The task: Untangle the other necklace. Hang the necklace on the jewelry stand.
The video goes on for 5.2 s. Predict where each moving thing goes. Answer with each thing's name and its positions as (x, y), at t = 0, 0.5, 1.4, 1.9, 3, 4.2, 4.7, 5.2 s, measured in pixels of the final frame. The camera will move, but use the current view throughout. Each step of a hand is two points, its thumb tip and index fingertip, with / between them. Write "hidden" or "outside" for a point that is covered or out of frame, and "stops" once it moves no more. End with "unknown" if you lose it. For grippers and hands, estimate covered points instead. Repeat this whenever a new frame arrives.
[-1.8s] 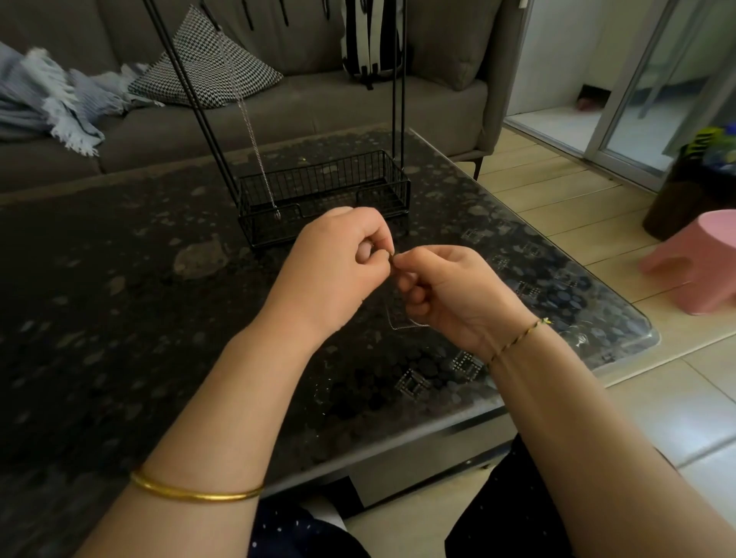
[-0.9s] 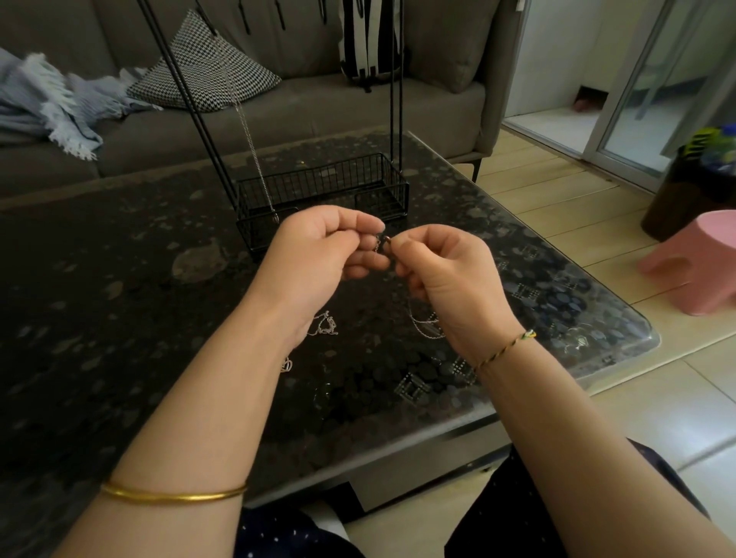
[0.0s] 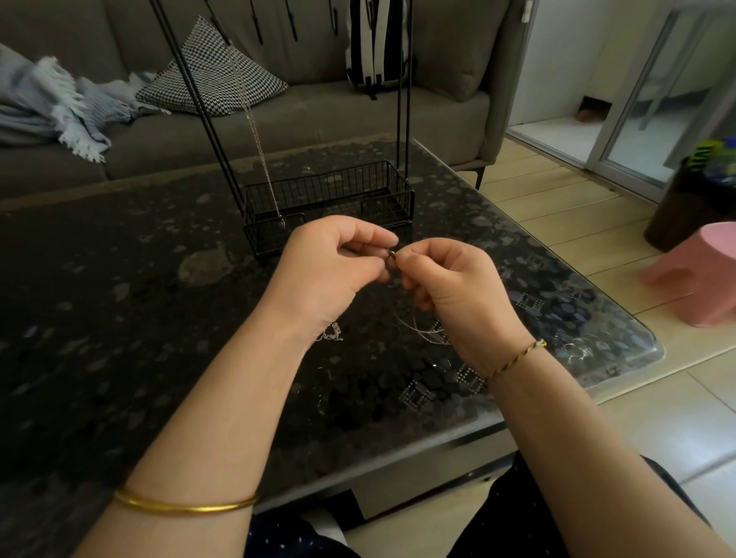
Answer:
thin fine-chain necklace: (424, 329) (425, 329) (348, 193) (338, 169) (285, 182) (302, 181) (313, 164) (298, 156)
left hand: (378, 267)/(399, 239) (376, 264)/(397, 238) (335, 77)/(348, 69) outside (307, 7)/(314, 7) (246, 15)/(254, 14) (243, 11)/outside (289, 293)/(288, 284)
right hand: (396, 257)/(393, 269) (396, 258)/(391, 273) (370, 62)/(363, 69) (367, 53)/(362, 54) (318, 74)/(299, 60) (310, 50)/(305, 60) (314, 60)/(309, 60) (343, 294)/(333, 282)

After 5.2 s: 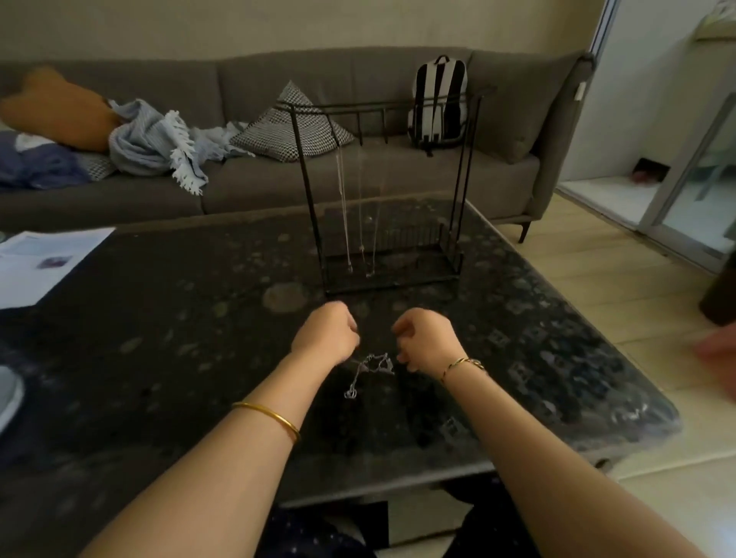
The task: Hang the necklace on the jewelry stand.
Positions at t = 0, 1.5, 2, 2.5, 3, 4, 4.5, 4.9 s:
silver necklace with round pendant: (369, 369) (441, 346) (413, 355) (412, 348) (420, 342) (414, 342) (415, 374) (441, 374)
left hand: (356, 335)/(355, 327) (420, 344)/(423, 351) (391, 329)/(394, 326) (359, 306)/(365, 308) (344, 318)/(350, 317) (351, 307)/(350, 299) (372, 348)/(383, 346) (421, 372)/(427, 367)
right hand: (399, 342)/(391, 330) (482, 338)/(472, 324) (453, 350)/(440, 341) (462, 334)/(458, 338) (483, 324)/(471, 321) (478, 312)/(466, 322) (459, 316)/(443, 318) (455, 321)/(444, 323)

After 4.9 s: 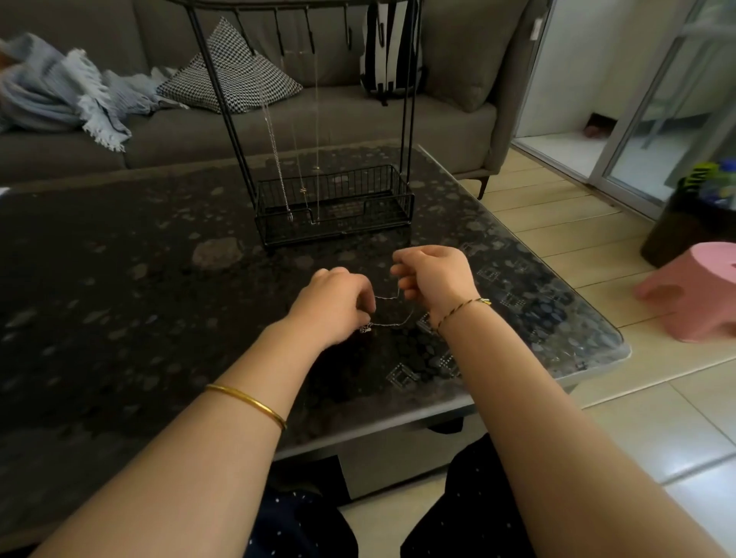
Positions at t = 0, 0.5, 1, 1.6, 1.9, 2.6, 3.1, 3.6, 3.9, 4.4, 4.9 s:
silver necklace with round pendant: (389, 313) (396, 310) (377, 301) (373, 274) (365, 228) (380, 182) (383, 171) (400, 124) (389, 150) (381, 110) (363, 126)
left hand: (368, 313)/(373, 308) (375, 303)/(373, 302) (370, 250)/(379, 253) (361, 226)/(369, 218) (348, 252)/(367, 253) (357, 291)/(369, 280) (365, 284)/(374, 265) (388, 98)/(378, 87) (399, 45)/(392, 40) (352, 5)/(356, 15) (337, 21)/(336, 29)
right hand: (402, 255)/(389, 258) (426, 264)/(412, 250) (372, 269)/(372, 250) (397, 167)/(389, 182) (376, 37)/(371, 67) outside/(402, 12) (389, 3)/(380, 21) outside/(379, 19) (387, 3)/(383, 24) (389, 13)/(382, 13) (398, 40)/(390, 43)

